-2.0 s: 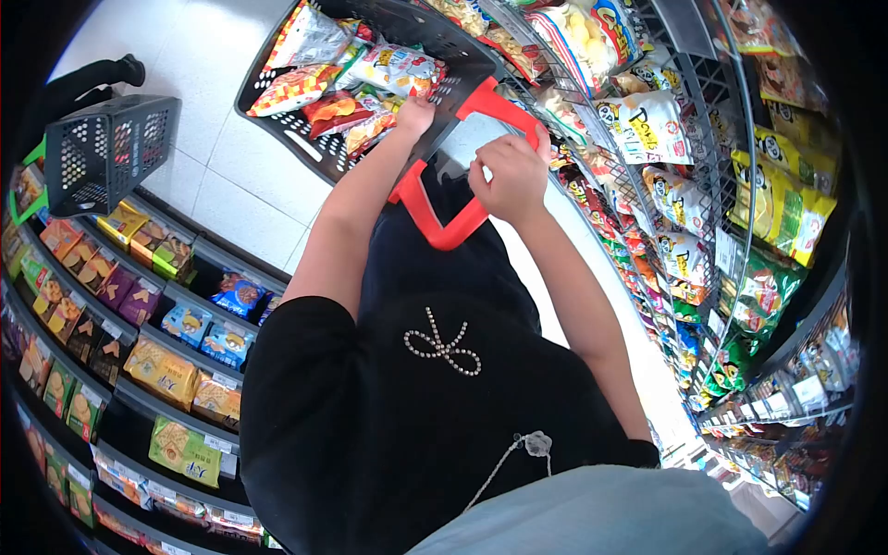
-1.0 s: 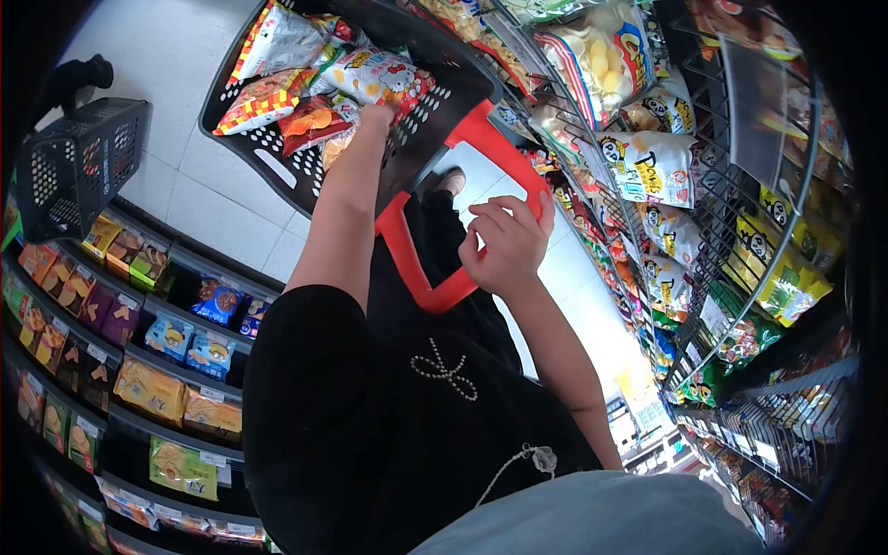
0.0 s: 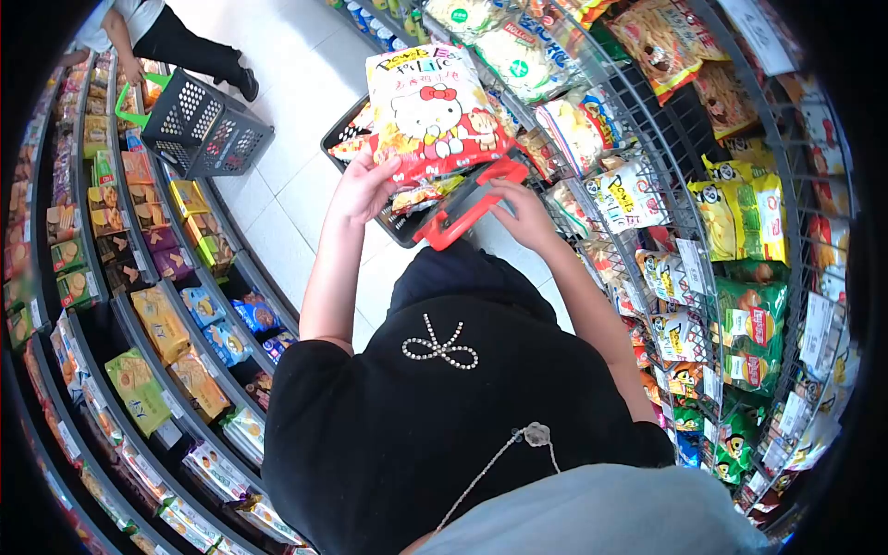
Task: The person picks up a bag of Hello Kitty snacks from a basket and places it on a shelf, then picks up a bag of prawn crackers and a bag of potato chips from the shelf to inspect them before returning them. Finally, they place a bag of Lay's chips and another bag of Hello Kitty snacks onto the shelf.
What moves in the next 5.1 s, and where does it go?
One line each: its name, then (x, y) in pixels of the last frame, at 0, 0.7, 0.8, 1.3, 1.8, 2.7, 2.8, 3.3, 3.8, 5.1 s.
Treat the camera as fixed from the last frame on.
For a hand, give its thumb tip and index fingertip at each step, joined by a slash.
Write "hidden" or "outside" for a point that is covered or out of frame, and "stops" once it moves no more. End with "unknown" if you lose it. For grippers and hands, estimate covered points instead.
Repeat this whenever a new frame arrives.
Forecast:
white Hello Kitty snack bag: (433, 111) (614, 210) (626, 219) (624, 241) (627, 270) (636, 305) (636, 312) (798, 445) hidden hidden
black shopping basket with red handle: (405, 178) (511, 220) stops
left hand: (394, 157)/(399, 130) (525, 275)/(553, 228) (532, 287)/(560, 224) (557, 300)/(597, 228) (599, 283)/(628, 232) (623, 246)/(653, 214) (619, 240)/(649, 205) unknown
right hand: (493, 208)/(491, 195) (640, 280)/(646, 217) (647, 289)/(656, 228) (631, 316)/(670, 258) (626, 364)/(711, 299) (657, 383)/(713, 339) (661, 395)/(719, 352) unknown

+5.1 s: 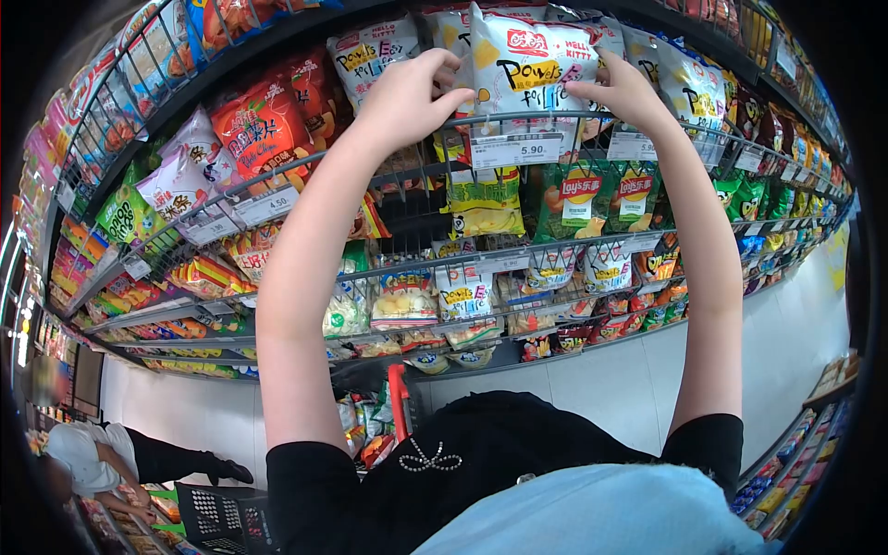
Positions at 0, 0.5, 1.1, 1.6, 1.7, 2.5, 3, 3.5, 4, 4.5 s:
striped prawn cracker bag: (339, 449) (339, 449) (339, 449) (339, 449) (339, 449) (339, 449) (342, 450) (323, 435) (313, 378) (379, 347)
left hand: (469, 97)/(453, 68) (423, 350)/(418, 342) (410, 415)/(400, 401) (391, 437)/(381, 437) (380, 439)/(373, 443) (350, 435)/(354, 440) (352, 440)/(358, 440) (319, 440)/(321, 438) (268, 427)/(274, 415) (326, 399)/(338, 376)
right hand: (568, 88)/(591, 52) (618, 277)/(663, 245) (509, 387)/(508, 365) (559, 402)/(563, 394) (569, 402)/(573, 395) (554, 415)/(558, 410) (560, 433)/(564, 431) (537, 423)/(541, 420) (447, 375)/(444, 367) (445, 353)/(426, 343)

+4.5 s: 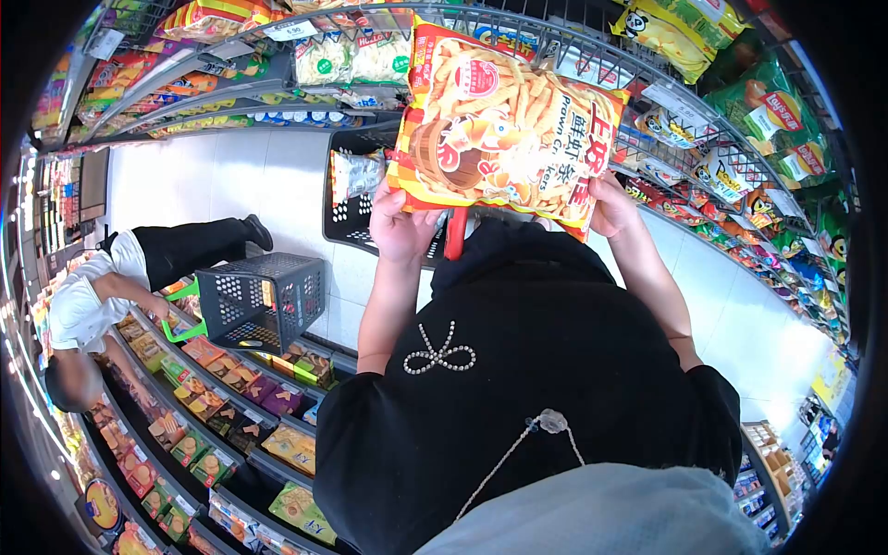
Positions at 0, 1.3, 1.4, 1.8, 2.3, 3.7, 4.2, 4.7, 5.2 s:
striped prawn cracker bag: (506, 132) (556, 144) (560, 139) (582, 139) (591, 52) outside outside outside outside
left hand: (391, 192)/(416, 155) (458, 205)/(472, 157) (463, 204)/(477, 154) (527, 226)/(522, 166) (491, 72)/(444, 11) (443, 60)/(433, 39) (475, 125)/(472, 112) (438, 192)/(433, 185) (450, 230)/(452, 229)
right hand: (595, 182)/(555, 145) (711, 242)/(622, 147) (720, 245)/(626, 145) (624, 220)/(625, 146) (692, 90)/(732, 29) outside outside (470, 176)/(456, 140) (445, 239)/(455, 217)

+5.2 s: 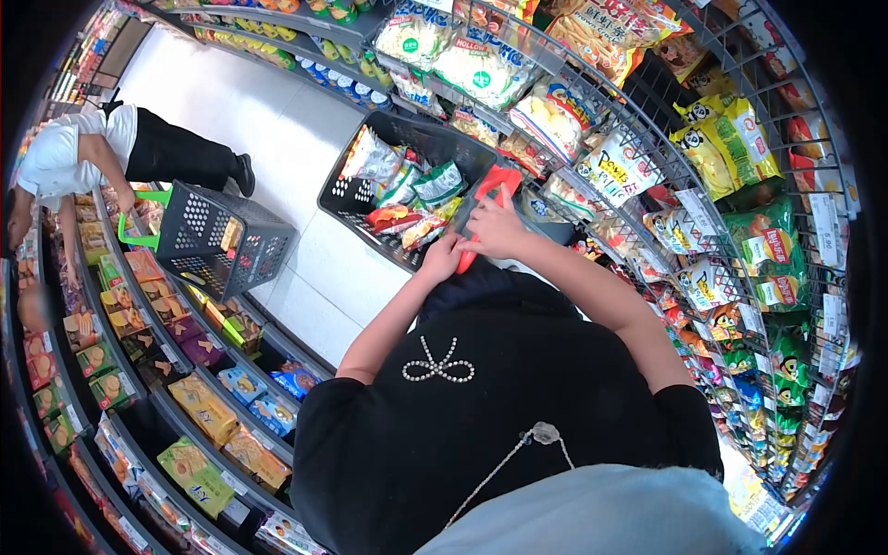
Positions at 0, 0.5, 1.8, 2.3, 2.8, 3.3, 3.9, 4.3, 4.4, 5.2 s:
striped prawn cracker bag: (370, 155) (370, 155) (375, 150) (383, 160) (383, 162) (447, 132) (576, 233) (568, 223) (568, 223) (544, 154)
black shopping basket with red handle: (413, 189) (407, 193) (386, 154) (386, 150) (398, 151) (456, 181) stops
left hand: (464, 241)/(463, 242) (447, 237)/(441, 237) (374, 160)/(355, 153) (372, 170)/(370, 168) (371, 186)/(366, 176) (398, 179)/(383, 177) (544, 266)/(538, 261) (540, 245)/(548, 218) (532, 223)/(535, 188) (519, 217)/(529, 158)
right hand: (462, 246)/(476, 231) (468, 240)/(483, 236) (472, 239)/(476, 234) (465, 233)/(469, 232) (444, 230)/(454, 229) (515, 189)/(488, 191) (618, 218)/(590, 210) (603, 215)/(580, 204) (602, 214)/(578, 203) (580, 233)/(621, 152)

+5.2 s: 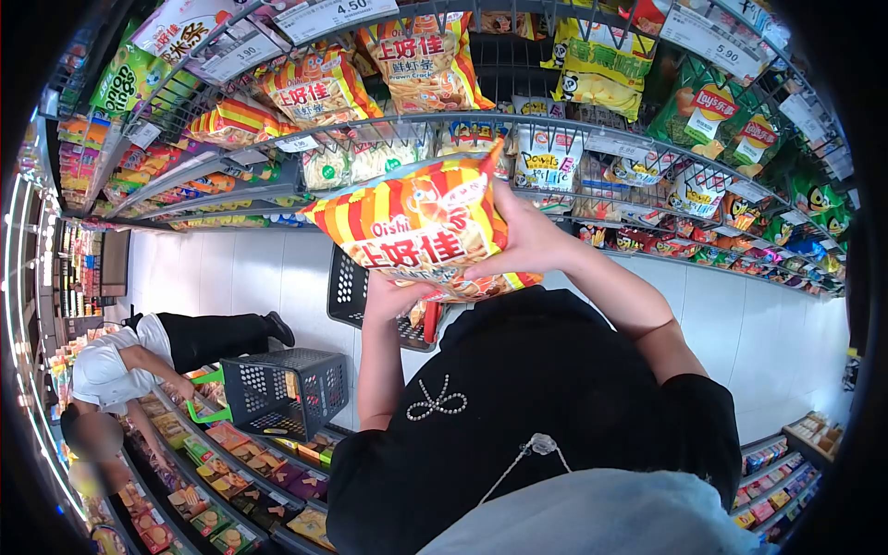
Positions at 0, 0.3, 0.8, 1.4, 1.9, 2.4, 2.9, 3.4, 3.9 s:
striped prawn cracker bag: (423, 226) (472, 212) (561, 213) (561, 129) (544, 56) (538, 45) (530, 29) (500, 9) (502, 16)
left hand: (434, 287)/(417, 235) (458, 268)/(440, 219) (487, 187)/(474, 137) (509, 126)/(488, 109) (495, 47)/(483, 49) (486, 47)/(464, 46) (491, 72)/(457, 47) (492, 75)/(455, 47) (492, 76)/(464, 52)
right hand: (468, 277)/(471, 179) (518, 272)/(511, 179) (635, 216)/(626, 150) (604, 106)/(601, 99) (567, 45)/(563, 42) (543, 43)/(568, 28) (532, 36)/(546, 28) (508, 15)/(525, 6) (502, 21)/(516, 12)

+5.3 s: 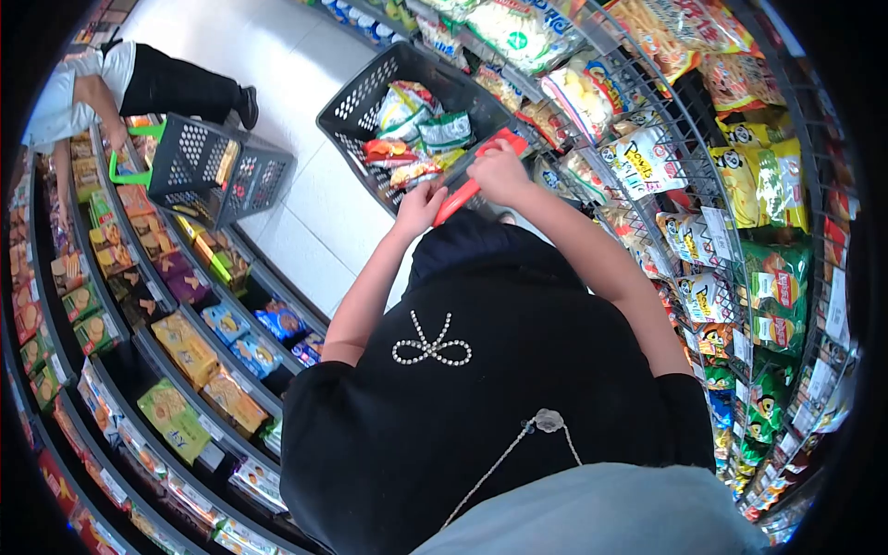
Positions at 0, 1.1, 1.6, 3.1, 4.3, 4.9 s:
red tomato potato chip bag: (388, 153) (388, 153) (396, 149) (641, 193) (693, 274) hidden
black shopping basket with red handle: (419, 133) (407, 116) (410, 116) (453, 133) stops
left hand: (444, 190)/(436, 193) (391, 167)/(384, 158) (388, 163)/(384, 164) (559, 235)/(579, 191) (628, 280)/(665, 218) (627, 201)/(637, 164)
right hand: (480, 189)/(480, 179) (499, 201)/(499, 204) (499, 201)/(498, 202) (657, 226)/(646, 188) (653, 306)/(693, 261) unknown

